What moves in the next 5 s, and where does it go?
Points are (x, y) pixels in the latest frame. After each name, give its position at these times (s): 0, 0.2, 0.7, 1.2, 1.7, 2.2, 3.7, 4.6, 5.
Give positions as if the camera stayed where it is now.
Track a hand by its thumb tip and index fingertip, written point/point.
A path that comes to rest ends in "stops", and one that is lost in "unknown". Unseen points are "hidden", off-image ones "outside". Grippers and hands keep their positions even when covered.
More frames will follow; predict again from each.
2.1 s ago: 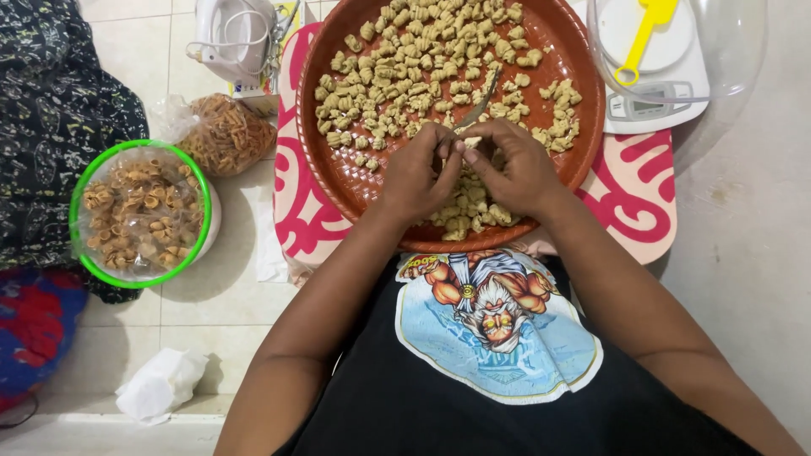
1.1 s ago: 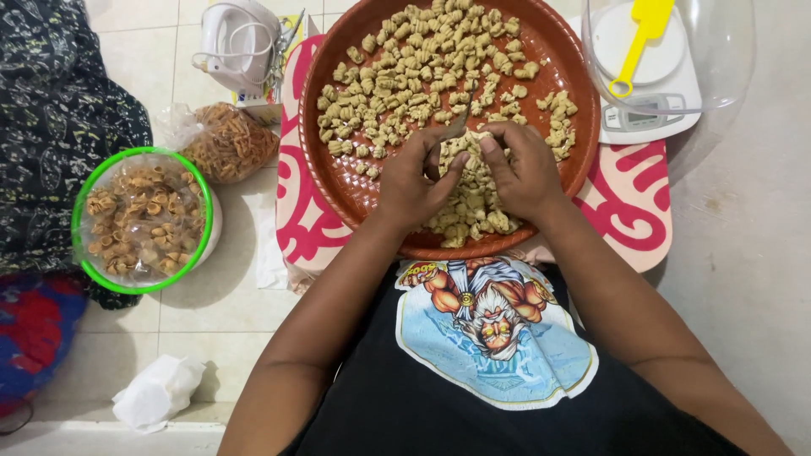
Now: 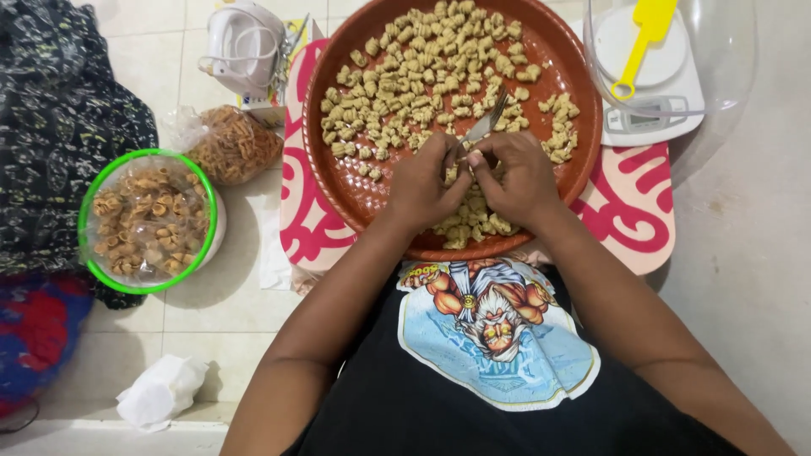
metal fork: (466, 139) (472, 134) (472, 137) (469, 136) (468, 135) (469, 138) (448, 164) (453, 157) (445, 164)
small piece of dough: hidden hidden hidden hidden (489, 133) hidden (502, 146) hidden hidden
left hand: (468, 165)/(452, 165) (467, 166)/(454, 157) (464, 168)/(451, 164) (459, 147)/(450, 162) (457, 149)/(450, 161) (460, 153)/(461, 154) (463, 157)/(459, 169) (462, 159)/(455, 163) (478, 163)/(448, 177)
right hand: (475, 156)/(478, 155) (476, 148)/(481, 146) (497, 130)/(491, 124) (497, 135)/(504, 159) (482, 142)/(485, 120) (504, 133)/(501, 164) (500, 145)/(505, 123) (486, 161)/(483, 153) (482, 162)/(479, 155)

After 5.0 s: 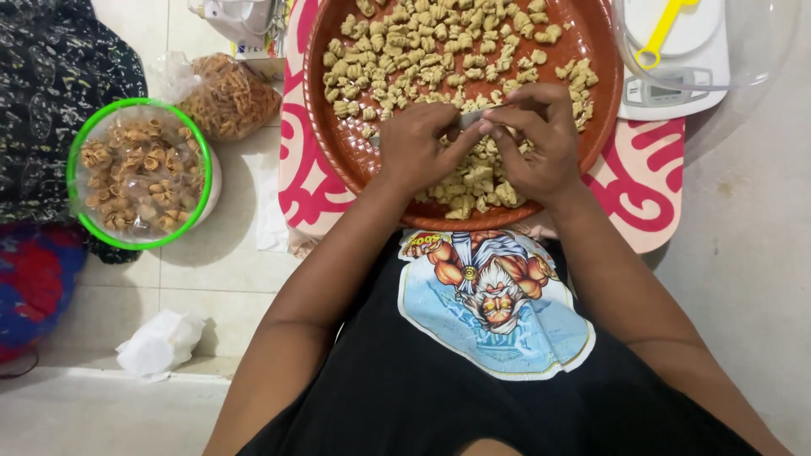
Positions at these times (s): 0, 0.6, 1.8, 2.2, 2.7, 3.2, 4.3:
right hand: (491, 124)/(488, 115) (508, 109)/(494, 104) (495, 114)/(497, 110) (496, 122)/(490, 100) (488, 140)/(481, 113) (495, 123)/(483, 119) (497, 121)/(478, 115)

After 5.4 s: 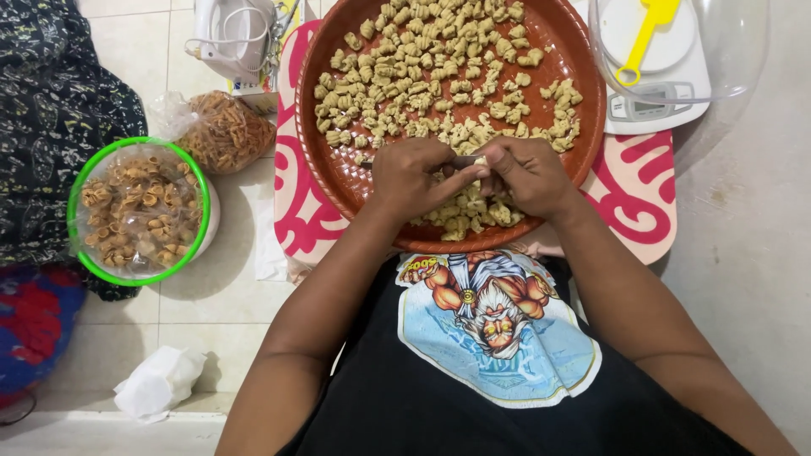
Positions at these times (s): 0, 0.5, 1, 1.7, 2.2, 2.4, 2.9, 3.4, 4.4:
left hand: (480, 169)/(447, 172) (476, 160)/(444, 165) (477, 158)/(445, 170) (482, 166)/(446, 174) (481, 164)/(439, 176) (482, 164)/(440, 173) (477, 156)/(438, 172) (474, 149)/(440, 169) (479, 170)/(442, 181)
right hand: (492, 145)/(481, 175) (491, 142)/(492, 182) (493, 132)/(487, 168) (494, 134)/(493, 180) (495, 141)/(483, 174) (493, 141)/(489, 180) (498, 130)/(501, 184) (493, 129)/(492, 178) (491, 149)/(492, 183)

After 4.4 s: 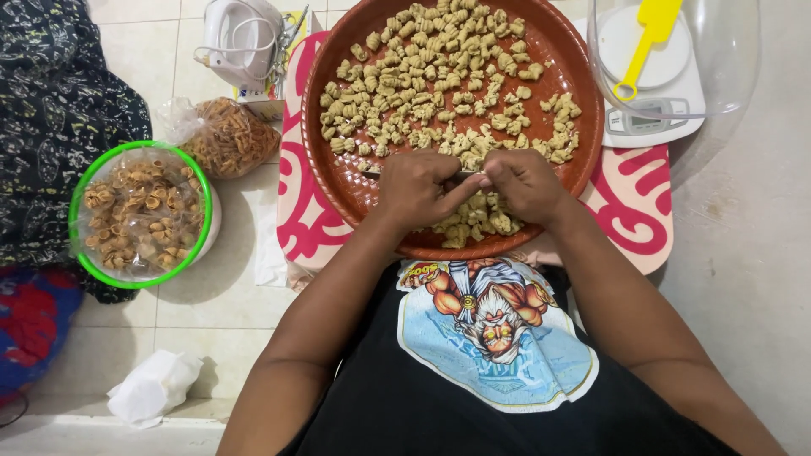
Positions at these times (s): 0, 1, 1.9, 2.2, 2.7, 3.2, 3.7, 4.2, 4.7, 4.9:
metal fork: (444, 174) (440, 172) (437, 169) (435, 168) (434, 169) (432, 170) (435, 172) (432, 163) stops
small piece of dough: hidden (487, 172) (478, 162) (470, 159) hidden hidden hidden (487, 147) (492, 135) (493, 131)
left hand: (482, 178)/(445, 188) (472, 180)/(455, 183) (456, 159)/(440, 177) (453, 160)/(439, 180) (451, 153)/(438, 181) (450, 155)/(439, 181) (462, 169)/(448, 183) (456, 153)/(447, 166) (456, 146)/(458, 151) (456, 145)/(456, 150)
right hand: (493, 159)/(493, 192) (487, 159)/(492, 191) (468, 169)/(468, 147) (471, 171)/(470, 159) (471, 162)/(461, 151) (472, 162)/(460, 156) (466, 174)/(476, 174) (478, 151)/(498, 139) (492, 138)/(505, 142) (491, 136)/(504, 133)

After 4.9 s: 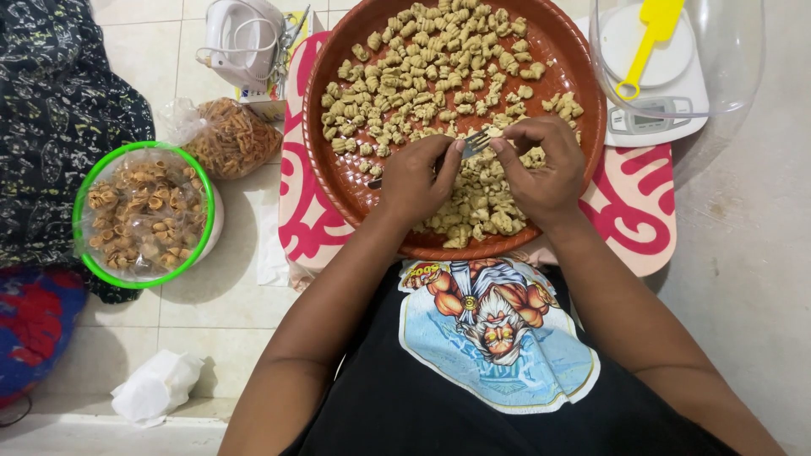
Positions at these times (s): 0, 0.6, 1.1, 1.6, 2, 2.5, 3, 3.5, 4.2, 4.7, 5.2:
right hand: (492, 137)/(506, 135) (490, 134)/(495, 125) (485, 139)/(494, 127) (490, 131)/(505, 115) (488, 134)/(502, 122) (490, 135)/(503, 122) (492, 133)/(493, 124) (498, 130)/(492, 119) (507, 129)/(499, 115) (496, 139)/(495, 123) (496, 137)/(492, 124)

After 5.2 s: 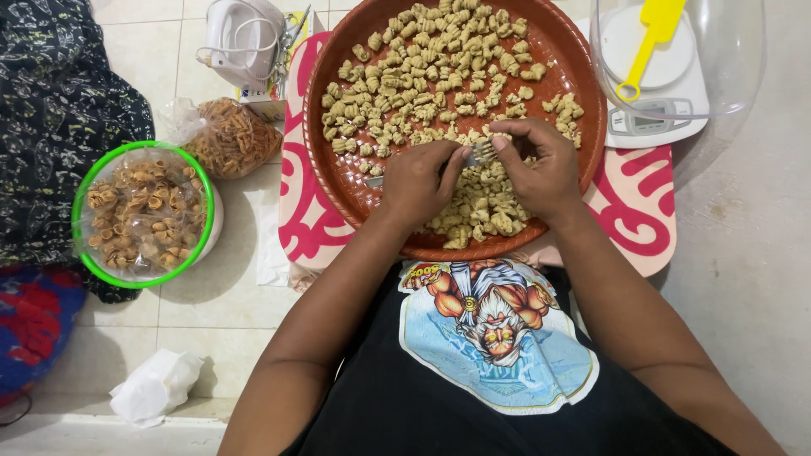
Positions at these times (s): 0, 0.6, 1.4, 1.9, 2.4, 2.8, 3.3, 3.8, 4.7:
small piece of dough: (501, 137) (504, 133) (500, 138) (508, 129) (499, 130) (493, 137) (493, 139) (489, 140) (484, 144)
left hand: (462, 150)/(462, 154) (462, 148)/(461, 151) (455, 143)/(456, 145) (456, 142)/(456, 145) (451, 136)/(455, 145) (446, 136)/(455, 145) stops
right hand: (497, 137)/(493, 124) (499, 135)/(496, 121) (490, 141)/(495, 125) (499, 132)/(506, 115) (495, 135)/(500, 117) (488, 143)/(500, 131) (489, 142)/(495, 130) (485, 143)/(495, 135) (485, 149)/(485, 136)

